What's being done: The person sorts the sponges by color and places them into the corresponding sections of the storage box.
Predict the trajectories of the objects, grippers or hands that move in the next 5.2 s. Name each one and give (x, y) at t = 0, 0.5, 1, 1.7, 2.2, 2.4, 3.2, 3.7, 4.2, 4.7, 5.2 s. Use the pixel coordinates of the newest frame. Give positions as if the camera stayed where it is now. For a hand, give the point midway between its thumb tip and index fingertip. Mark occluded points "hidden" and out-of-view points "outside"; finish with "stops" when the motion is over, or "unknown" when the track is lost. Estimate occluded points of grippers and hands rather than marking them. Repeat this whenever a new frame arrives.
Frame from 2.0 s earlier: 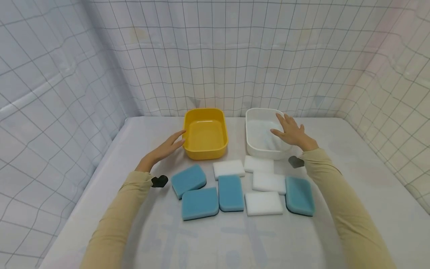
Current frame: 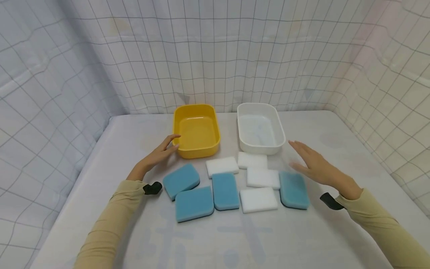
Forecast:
blue sponge: (294, 190) (294, 190) (294, 190) (294, 189) (296, 185) (296, 183) (277, 163) (254, 147) (233, 135) (217, 129) (207, 128)
right hand: (282, 153) (283, 172) (283, 190) (284, 190) (287, 186) (287, 185) (269, 164) (247, 148) (226, 136) (210, 130) (200, 129)

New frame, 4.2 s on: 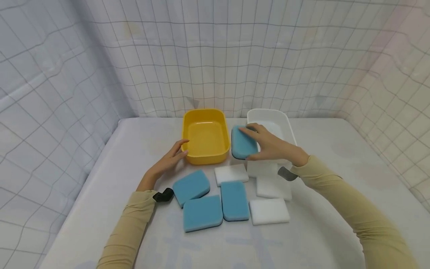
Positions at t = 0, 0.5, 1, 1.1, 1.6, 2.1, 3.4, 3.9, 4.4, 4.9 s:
blue sponge: (245, 142) (228, 136) (218, 134) (217, 134) (214, 139) (213, 143) stops
right hand: (237, 143) (220, 136) (210, 135) (209, 135) (206, 139) (207, 139) (222, 159) (226, 174) (227, 186) (226, 196)

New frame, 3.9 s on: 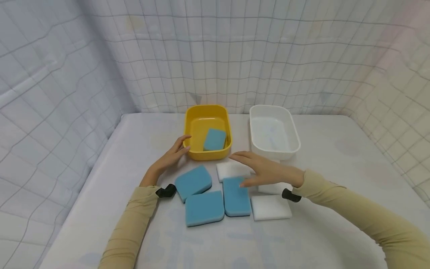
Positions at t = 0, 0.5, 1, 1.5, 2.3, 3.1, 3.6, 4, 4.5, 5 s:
blue sponge: (236, 197) (236, 197) (236, 197) (236, 197) (237, 197) (238, 192) (235, 183) (234, 176) (231, 168) (228, 159)
right hand: (227, 171) (228, 182) (227, 192) (227, 197) (226, 200) (228, 195) (225, 186) (225, 179) (222, 171) (219, 163)

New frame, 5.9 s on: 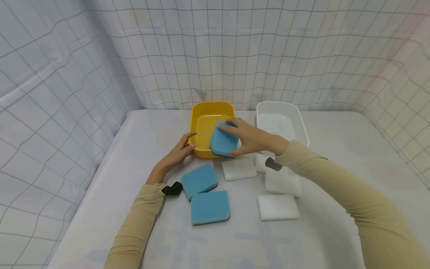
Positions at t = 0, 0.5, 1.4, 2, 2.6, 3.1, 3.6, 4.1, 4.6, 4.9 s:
blue sponge: (226, 139) (221, 132) (215, 125) (211, 122) (205, 127) stops
right hand: (217, 141) (213, 133) (206, 126) (202, 125) (205, 123) (207, 124) (207, 126) (207, 130) (208, 141) (209, 152)

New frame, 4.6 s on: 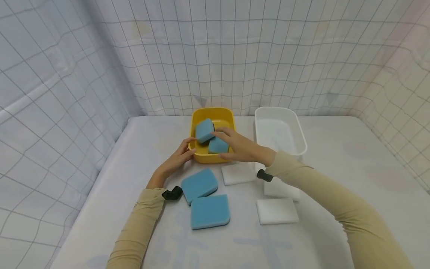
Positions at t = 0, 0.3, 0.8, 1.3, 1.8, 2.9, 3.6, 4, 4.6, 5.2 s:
blue sponge: (210, 211) (210, 211) (210, 211) (210, 211) (210, 211) (210, 211) (210, 210) (212, 208) (213, 202) (217, 171)
right hand: (208, 145) (209, 155) (210, 172) (210, 185) (209, 200) (208, 214) (208, 214) (209, 210) (212, 202) (216, 172)

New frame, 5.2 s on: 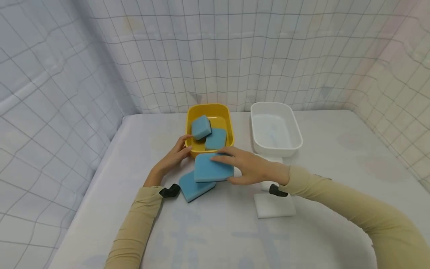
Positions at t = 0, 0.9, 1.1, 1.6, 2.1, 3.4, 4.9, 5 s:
blue sponge: (214, 167) (212, 135) (212, 136) (211, 134) stops
right hand: (213, 169) (209, 136) (209, 135) (208, 135) (211, 134) (212, 138) (196, 170) (195, 172)

